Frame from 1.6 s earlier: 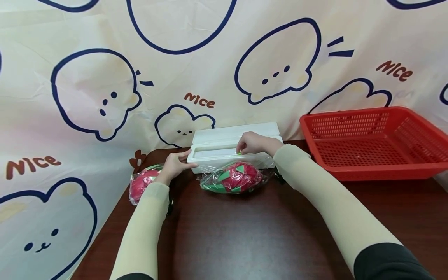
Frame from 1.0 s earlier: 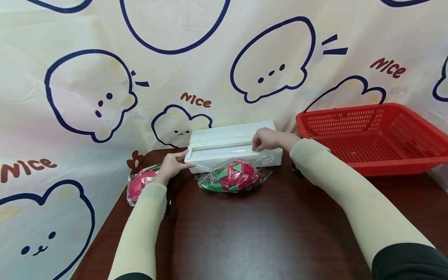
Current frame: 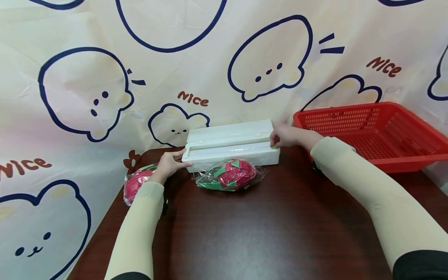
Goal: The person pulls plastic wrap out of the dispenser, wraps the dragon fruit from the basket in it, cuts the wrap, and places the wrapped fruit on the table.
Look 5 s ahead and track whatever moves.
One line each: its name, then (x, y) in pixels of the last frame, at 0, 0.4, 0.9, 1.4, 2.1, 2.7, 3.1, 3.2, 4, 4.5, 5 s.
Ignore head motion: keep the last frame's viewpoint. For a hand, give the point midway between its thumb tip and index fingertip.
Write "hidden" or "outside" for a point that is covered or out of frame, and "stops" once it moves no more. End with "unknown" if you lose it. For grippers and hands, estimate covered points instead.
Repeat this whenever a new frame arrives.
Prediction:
sheet of clear plastic wrap: (231, 170) (231, 170) (231, 170) (231, 170) (231, 171) (231, 174) (231, 173) (231, 172) (234, 177) stops
left hand: (185, 155) (184, 155) (181, 156) (188, 163) (194, 170) (208, 184) (206, 175) (209, 171) (225, 175) unknown
right hand: (269, 148) (267, 147) (265, 151) (265, 158) (261, 159) (247, 175) (248, 168) (248, 166) (246, 173) (259, 179) (254, 177)

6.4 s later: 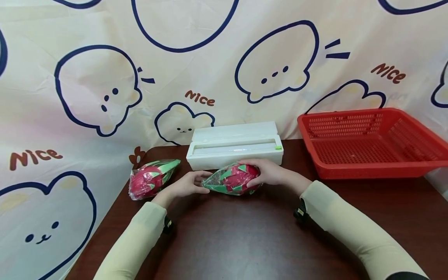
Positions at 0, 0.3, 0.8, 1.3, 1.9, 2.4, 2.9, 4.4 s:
left hand: (207, 182) (208, 179) (208, 173) (220, 182) (221, 182) (217, 182) (226, 179) unknown
right hand: (237, 174) (238, 174) (237, 175) (238, 175) (243, 170) (245, 178) (246, 177) unknown

